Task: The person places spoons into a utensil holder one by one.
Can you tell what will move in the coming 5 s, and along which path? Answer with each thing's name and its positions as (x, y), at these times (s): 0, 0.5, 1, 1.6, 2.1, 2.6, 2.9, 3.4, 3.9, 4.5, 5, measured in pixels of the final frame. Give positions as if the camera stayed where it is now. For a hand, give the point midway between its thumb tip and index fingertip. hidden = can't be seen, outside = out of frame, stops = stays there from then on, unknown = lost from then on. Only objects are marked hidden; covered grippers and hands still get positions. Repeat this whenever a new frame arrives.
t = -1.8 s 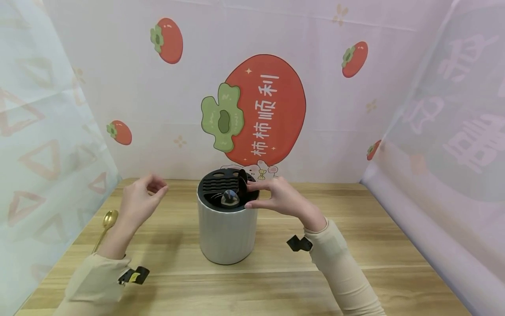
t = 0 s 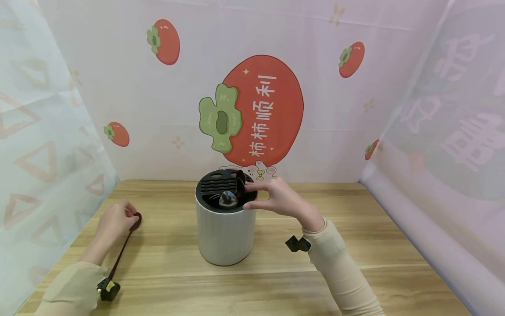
left hand: (132, 218) (129, 226) (128, 234) (125, 237) (125, 238) (125, 239) (125, 239) (125, 240) stops

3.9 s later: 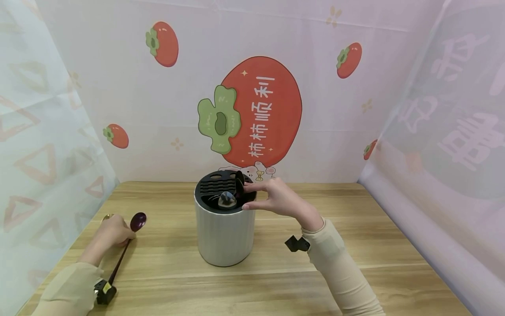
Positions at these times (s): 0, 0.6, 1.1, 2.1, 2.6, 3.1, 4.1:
purple long-handled spoon: (128, 243) (128, 243) (129, 244) (134, 239) (138, 235) (144, 228) (154, 215)
left hand: (126, 241) (127, 241) (128, 239) (134, 232) (138, 226) (145, 220) (155, 205)

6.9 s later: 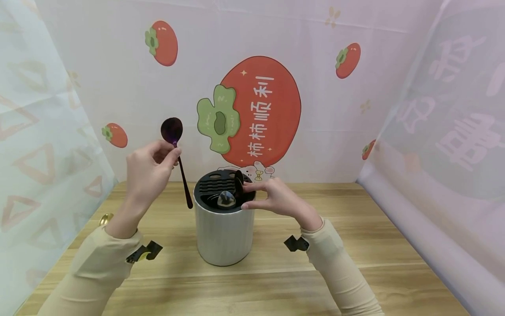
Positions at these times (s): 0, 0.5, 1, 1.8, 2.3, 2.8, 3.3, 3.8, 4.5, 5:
purple long-handled spoon: (179, 161) (180, 151) (190, 148) (197, 157) (196, 159) (197, 165) (198, 169) (198, 171) (232, 178) (232, 178)
left hand: (178, 152) (177, 142) (187, 139) (196, 150) (194, 152) (193, 159) (195, 167) (197, 172) (190, 185) (174, 181)

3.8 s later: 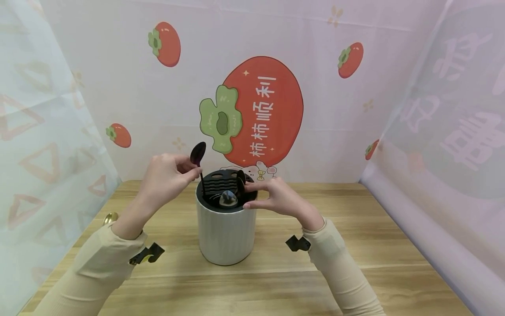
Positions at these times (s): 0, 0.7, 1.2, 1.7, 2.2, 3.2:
purple long-handled spoon: (200, 171) (234, 178) stops
left hand: (199, 172) (193, 185) (176, 180) (157, 184) (143, 193) (115, 212)

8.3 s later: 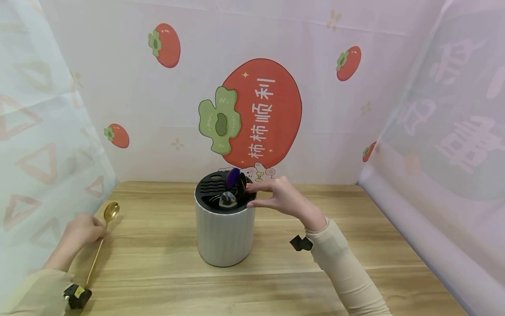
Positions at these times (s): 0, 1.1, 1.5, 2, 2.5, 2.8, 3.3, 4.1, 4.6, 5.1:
gold long-handled spoon: (99, 247) (123, 226) (130, 220) (140, 213) (152, 205) (157, 200) (167, 191) (178, 179) (183, 172) (191, 162)
left hand: (97, 237) (126, 219) (133, 213) (143, 206) (155, 200) (160, 195) (169, 187) (179, 175) (184, 167) (192, 158)

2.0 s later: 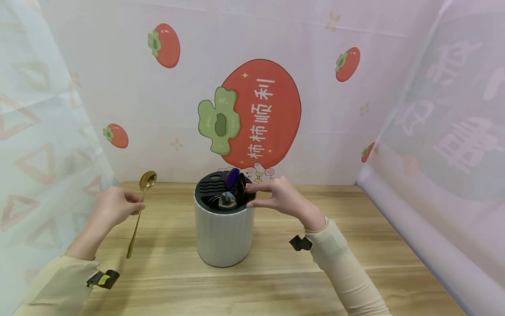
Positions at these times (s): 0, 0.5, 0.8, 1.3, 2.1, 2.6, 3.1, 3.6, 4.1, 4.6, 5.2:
gold long-handled spoon: (139, 213) (151, 205) (157, 200) (166, 191) (178, 179) (182, 172) (191, 162) (193, 155) (195, 150) (200, 157) (201, 163)
left hand: (142, 206) (155, 200) (159, 195) (169, 187) (179, 175) (184, 168) (192, 158) (194, 150) (196, 148) (200, 155) (201, 163)

